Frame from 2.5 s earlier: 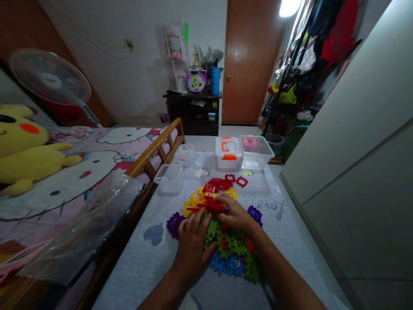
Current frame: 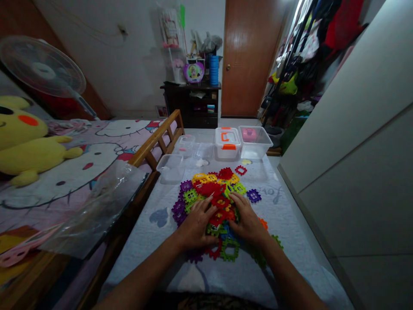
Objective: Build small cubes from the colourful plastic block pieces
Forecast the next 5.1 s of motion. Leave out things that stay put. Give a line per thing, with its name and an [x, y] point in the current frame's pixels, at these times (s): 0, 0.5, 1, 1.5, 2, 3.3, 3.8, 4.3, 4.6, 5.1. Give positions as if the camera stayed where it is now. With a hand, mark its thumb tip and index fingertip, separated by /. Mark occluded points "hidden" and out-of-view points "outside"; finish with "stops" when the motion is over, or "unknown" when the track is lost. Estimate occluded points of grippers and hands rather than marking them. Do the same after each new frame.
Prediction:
pile of colourful plastic block pieces: [216, 214] [220, 215] [223, 218] [218, 221] [219, 223] [219, 220] stops
left hand: [217, 243]/[219, 209] [203, 208]/[212, 198] [208, 202]/[201, 179] [219, 186]/[216, 169] [207, 210]/[213, 188] [207, 212]/[196, 190] [216, 212]/[210, 185] [218, 277]/[223, 230] [221, 250]/[229, 219] [211, 203]/[207, 188]
right hand: [232, 220]/[227, 195] [242, 204]/[239, 199] [228, 179]/[229, 172] [222, 181]/[218, 174] [230, 203]/[219, 192] [252, 206]/[256, 196] [233, 205]/[234, 184] [240, 244]/[241, 201] [235, 220]/[237, 188] [221, 199]/[218, 178]

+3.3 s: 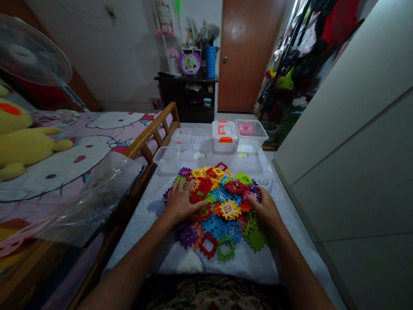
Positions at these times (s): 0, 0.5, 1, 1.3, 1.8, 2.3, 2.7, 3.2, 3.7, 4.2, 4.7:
left hand: [204, 202]/[194, 182] [213, 201]/[207, 176] [215, 260]/[220, 218] [218, 236]/[226, 207] [209, 193]/[204, 179] [193, 183]/[188, 175] [197, 176]/[199, 173] [174, 169]/[172, 159] [171, 165]/[171, 161] [180, 165]/[174, 156] [216, 254]/[223, 224]
right hand: [248, 195]/[252, 187] [230, 195]/[230, 175] [236, 231]/[237, 191] [231, 208]/[233, 179] [218, 189]/[215, 169] [210, 162]/[213, 157] [208, 175]/[207, 174] [233, 175]/[233, 171] [247, 180]/[245, 180] [258, 199]/[255, 196] [257, 240]/[261, 205]

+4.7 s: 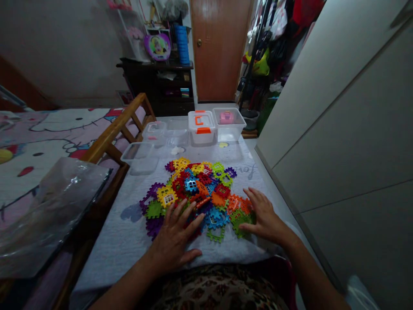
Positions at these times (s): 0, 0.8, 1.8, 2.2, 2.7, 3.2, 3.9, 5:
lime green square frame piece: hidden [227, 176] [232, 178] [244, 165] [242, 173] [243, 174] [245, 172] [234, 172]
left hand: [199, 247]/[204, 217] [180, 217]/[181, 200] [174, 172]/[174, 169] [189, 160]/[187, 159] [186, 167]/[186, 166] [160, 184]/[161, 180] [161, 181]/[163, 177] [160, 181]/[158, 178]
right hand: [239, 225]/[242, 192] [239, 200]/[237, 193] [234, 174]/[233, 172] [245, 167]/[242, 166] [242, 178]/[241, 168] [239, 175]/[245, 170] [222, 172]/[217, 164] [230, 174]/[234, 169]

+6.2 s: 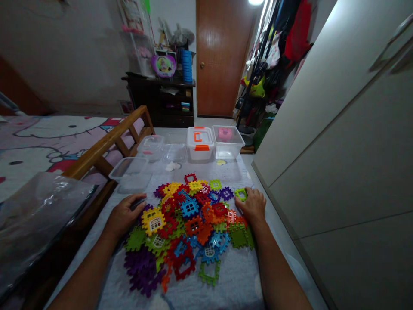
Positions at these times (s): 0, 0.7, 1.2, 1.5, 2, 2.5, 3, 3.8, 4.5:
pile of colourful plastic block pieces: [187, 231] [187, 231] [187, 231] [187, 231] [187, 231] [187, 231] [179, 231] [179, 237] [184, 235]
lime green square frame piece: [241, 195] [238, 174] stops
right hand: [237, 197]/[244, 191] [235, 174]/[243, 170] [236, 177]/[244, 174] [236, 178]/[244, 174] [224, 187]/[221, 181] [217, 193]/[213, 189] [187, 184]/[189, 175] [195, 195]/[190, 190] [217, 193]/[213, 183]

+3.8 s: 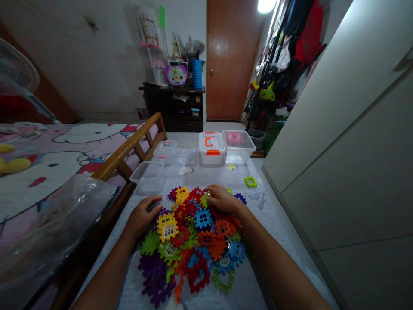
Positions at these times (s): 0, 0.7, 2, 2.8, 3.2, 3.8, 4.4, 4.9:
lime green square frame piece: [229, 191] [229, 191] [252, 205] stops
lime green solid square piece: hidden hidden [208, 198] [206, 197] [209, 193] [217, 200] stops
right hand: [207, 199]/[202, 194] [229, 198]/[224, 187] [254, 206]/[248, 201] [213, 202]/[204, 190] [210, 202]/[211, 189] [220, 206]/[220, 196] [259, 212]/[256, 208] [256, 213]/[253, 197]

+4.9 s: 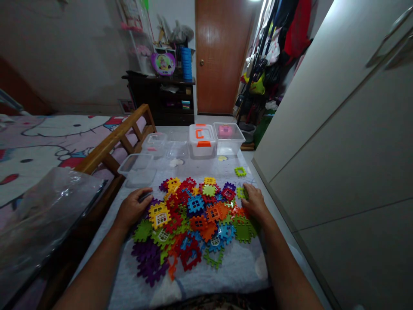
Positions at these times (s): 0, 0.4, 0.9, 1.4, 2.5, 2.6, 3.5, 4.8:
lime green square frame piece: [241, 193] [243, 193] [240, 192] [243, 191] [241, 168] stops
yellow square window piece: [210, 181] [210, 181] [210, 181] [210, 181] [210, 181] [210, 181] [209, 181] [242, 188]
right hand: [244, 199]/[242, 185] [243, 198]/[245, 186] [238, 198]/[233, 189] [247, 195]/[241, 185] [238, 169]/[245, 168] [237, 170]/[244, 169] [214, 189]/[209, 178] [242, 194]/[242, 184]

